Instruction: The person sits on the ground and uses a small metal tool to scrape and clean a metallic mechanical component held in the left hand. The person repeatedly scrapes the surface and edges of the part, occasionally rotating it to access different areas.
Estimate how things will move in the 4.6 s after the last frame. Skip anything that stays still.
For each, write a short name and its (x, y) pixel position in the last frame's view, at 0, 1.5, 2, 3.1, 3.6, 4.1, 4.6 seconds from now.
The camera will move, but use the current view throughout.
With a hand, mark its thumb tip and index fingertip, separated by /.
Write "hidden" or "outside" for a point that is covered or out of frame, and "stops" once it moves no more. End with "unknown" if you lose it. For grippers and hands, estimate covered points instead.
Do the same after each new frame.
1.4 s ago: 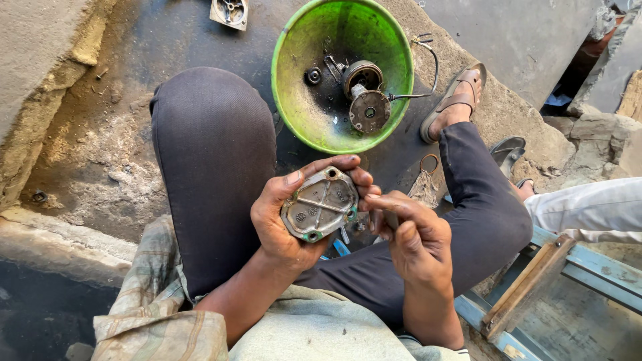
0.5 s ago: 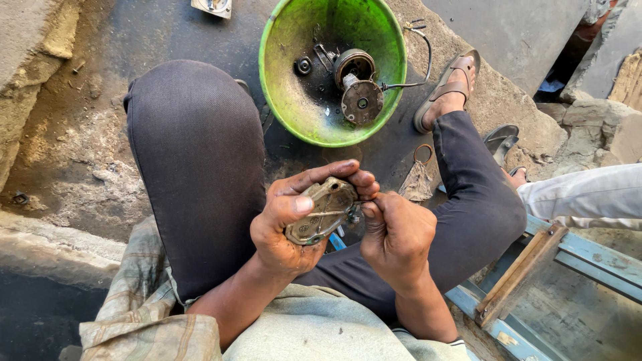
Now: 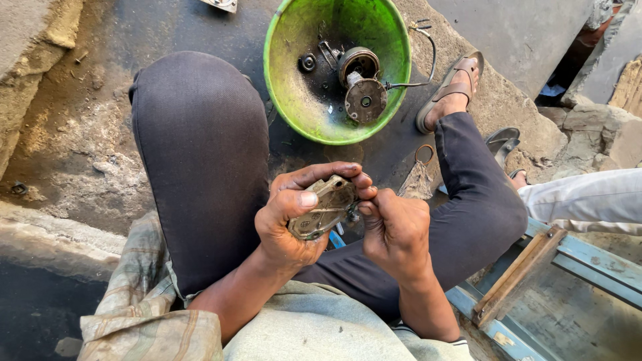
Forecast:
small flat metal scraper blade: (356, 204) (364, 205) (365, 207) stops
right hand: (360, 198)/(365, 203) (367, 199)/(377, 205) (366, 200)/(374, 207) (368, 208)/(375, 213) (368, 201)/(378, 207) (369, 206)/(375, 209) (367, 203)/(377, 212)

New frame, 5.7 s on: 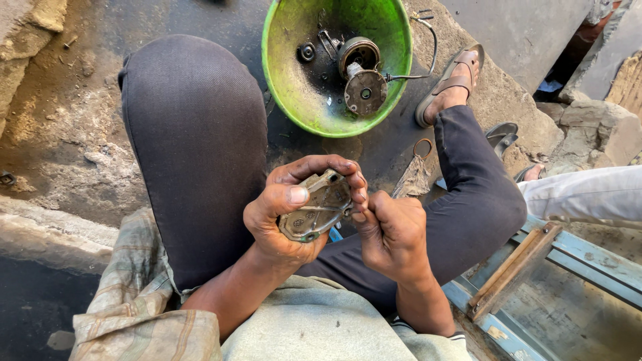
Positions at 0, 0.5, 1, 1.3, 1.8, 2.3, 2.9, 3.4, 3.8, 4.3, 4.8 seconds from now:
left hand: (294, 193)/(344, 171) (290, 195)/(342, 170) (297, 192)/(345, 171) (299, 192)/(346, 167) (293, 204)/(344, 168) (303, 190)/(349, 162) (302, 190)/(349, 162) (303, 189)/(349, 161) (305, 183)/(349, 160) (305, 182)/(345, 155) (286, 191)/(336, 158)
right hand: (350, 204)/(365, 217) (364, 200)/(371, 206) (360, 201)/(370, 210) (357, 203)/(369, 214) (363, 202)/(368, 207) (356, 197)/(368, 206) (350, 210)/(364, 210) (351, 205)/(364, 207) (350, 205)/(362, 203) (345, 209)/(356, 209) (364, 212)/(364, 215)

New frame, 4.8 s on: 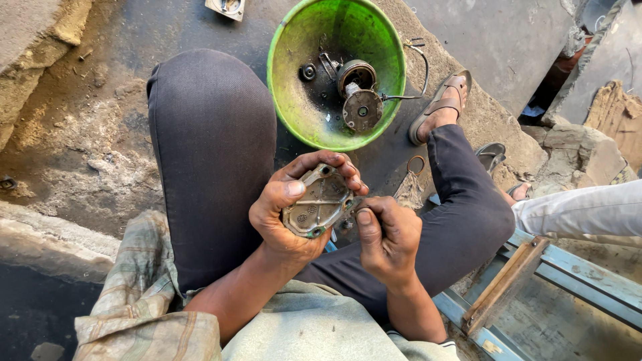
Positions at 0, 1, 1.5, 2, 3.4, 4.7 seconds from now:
left hand: (292, 186)/(337, 158) (306, 193)/(349, 172) (304, 193)/(349, 167) (299, 197)/(344, 171) (297, 194)/(337, 164) (290, 199)/(326, 171)
right hand: (361, 210)/(361, 214) (364, 200)/(365, 205) (358, 202)/(359, 208) (366, 205)/(368, 208) (355, 200)/(357, 211) (348, 203)/(348, 209)

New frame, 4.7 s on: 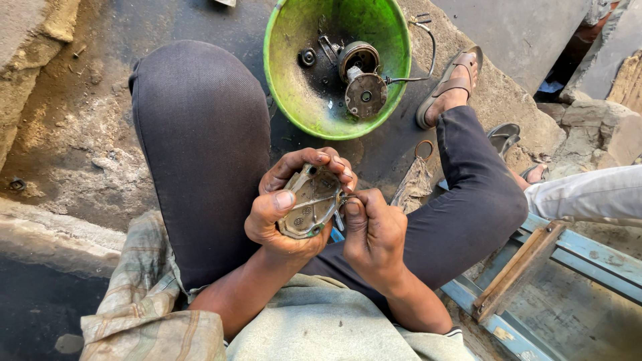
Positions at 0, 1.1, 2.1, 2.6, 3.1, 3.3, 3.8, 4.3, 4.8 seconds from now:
left hand: (283, 198)/(320, 167) (279, 192)/(320, 157) (289, 186)/(331, 154) (286, 185)/(327, 153) (279, 188)/(322, 151) (276, 189)/(318, 152) (280, 188)/(319, 149) (287, 186)/(323, 150) (289, 198)/(327, 167)
right hand: (347, 198)/(348, 204) (360, 202)/(363, 208) (345, 198)/(355, 210) (349, 201)/(355, 202) (346, 200)/(351, 192) (335, 210)/(349, 192) (357, 210)/(351, 188) (348, 195)/(358, 204) (348, 200)/(358, 212)

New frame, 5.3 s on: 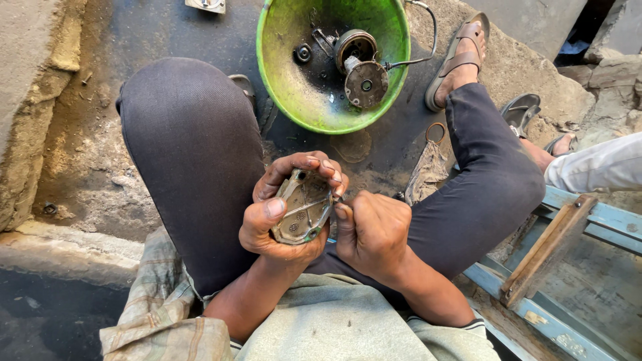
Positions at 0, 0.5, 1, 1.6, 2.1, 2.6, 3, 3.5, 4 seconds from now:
ribbed metal cover plate: (303, 207) (300, 209) (301, 209) (298, 208) (298, 208) (309, 197) (327, 183) (301, 188) (279, 197)
small flat metal scraper blade: (337, 201) (336, 202) (339, 200) (335, 205) (334, 205) (365, 202) (368, 192) (349, 199) (319, 209)
left hand: (273, 207)/(308, 173) (272, 210)/(307, 175) (272, 209)/(307, 174) (272, 208)/(307, 175) (270, 208)/(307, 173) (272, 173)/(318, 145) (253, 144)/(349, 137) (225, 193)/(299, 156) (236, 204)/(280, 181)
right hand: (336, 201)/(350, 215) (333, 205)/(347, 220) (338, 199)/(354, 217) (335, 202)/(352, 220) (331, 207)/(347, 220) (346, 200)/(348, 200) (360, 185)/(358, 190) (351, 206)/(355, 208) (318, 208)/(327, 217)

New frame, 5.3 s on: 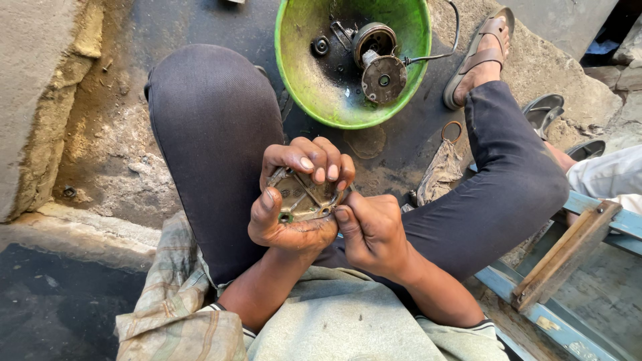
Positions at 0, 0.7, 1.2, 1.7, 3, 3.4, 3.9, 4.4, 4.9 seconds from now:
ribbed metal cover plate: (305, 196) (301, 195) (304, 197) (304, 196) (308, 198) (307, 199) (311, 193) (334, 183) (323, 187)
small flat metal scraper blade: (343, 200) (340, 201) (341, 204) (345, 200) (344, 201) (343, 200) (349, 198) (375, 194) (361, 187)
left hand: (267, 198)/(304, 179) (261, 196)/(303, 179) (266, 197)/(305, 181) (267, 196)/(309, 180) (279, 197)/(307, 183) (286, 203)/(307, 186) (260, 182)/(313, 177) (293, 170)/(348, 152) (289, 187)/(334, 171)
right hand: (334, 208)/(347, 220) (336, 206)/(347, 217) (339, 206)/(355, 221) (340, 202)/(355, 216) (339, 204)/(353, 216) (339, 203)/(351, 215) (344, 200)/(355, 211) (381, 193)/(379, 200) (359, 189)/(364, 193)

